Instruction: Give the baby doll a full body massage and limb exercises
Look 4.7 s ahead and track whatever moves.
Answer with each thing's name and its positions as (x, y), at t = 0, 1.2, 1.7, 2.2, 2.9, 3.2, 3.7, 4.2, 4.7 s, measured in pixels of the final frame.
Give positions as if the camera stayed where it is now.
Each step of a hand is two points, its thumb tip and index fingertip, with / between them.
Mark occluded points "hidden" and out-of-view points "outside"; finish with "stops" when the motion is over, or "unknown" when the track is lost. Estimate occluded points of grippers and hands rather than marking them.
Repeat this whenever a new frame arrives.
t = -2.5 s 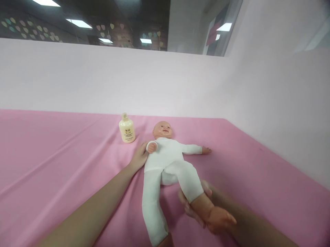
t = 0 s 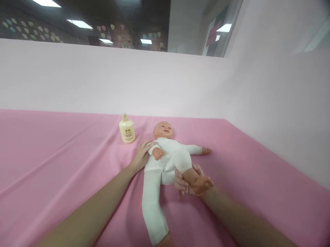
left hand: (149, 150)/(157, 143) (148, 146)/(148, 140) (149, 145)/(148, 142) (150, 149)/(155, 141) (149, 150)/(155, 142) (148, 146)/(149, 142) (145, 143)/(146, 140) (151, 149)/(155, 142) (150, 150)/(157, 142)

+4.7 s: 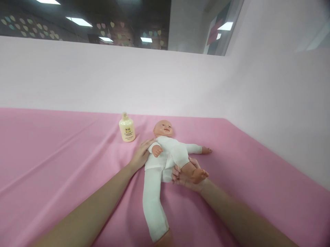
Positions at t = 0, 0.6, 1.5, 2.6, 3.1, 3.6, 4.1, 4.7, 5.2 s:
left hand: (150, 148)/(157, 141) (148, 144)/(148, 140) (151, 149)/(156, 142) (146, 143)/(146, 140) (147, 144)/(147, 141) (149, 147)/(153, 140) (150, 149)/(156, 142) (148, 144)/(148, 140) (148, 145)/(149, 141)
right hand: (191, 154)/(181, 171) (194, 205)/(178, 210) (191, 171)/(178, 187) (190, 199)/(174, 206) (194, 203)/(175, 209) unknown

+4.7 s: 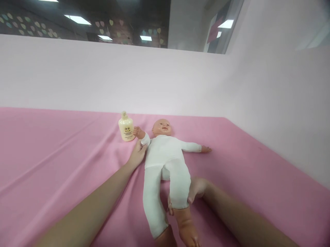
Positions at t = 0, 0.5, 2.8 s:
left hand: (148, 143)/(148, 139) (147, 144)/(148, 140) (150, 147)/(155, 141)
right hand: (192, 205)/(173, 207) (198, 194)/(179, 209) (190, 160)/(180, 181)

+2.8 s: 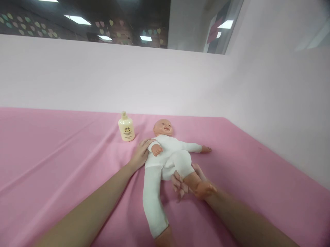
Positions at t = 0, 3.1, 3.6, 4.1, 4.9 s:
left hand: (150, 147)/(156, 141) (144, 141)/(144, 137) (148, 145)/(143, 137) (150, 148)/(154, 141) (147, 144)/(148, 138)

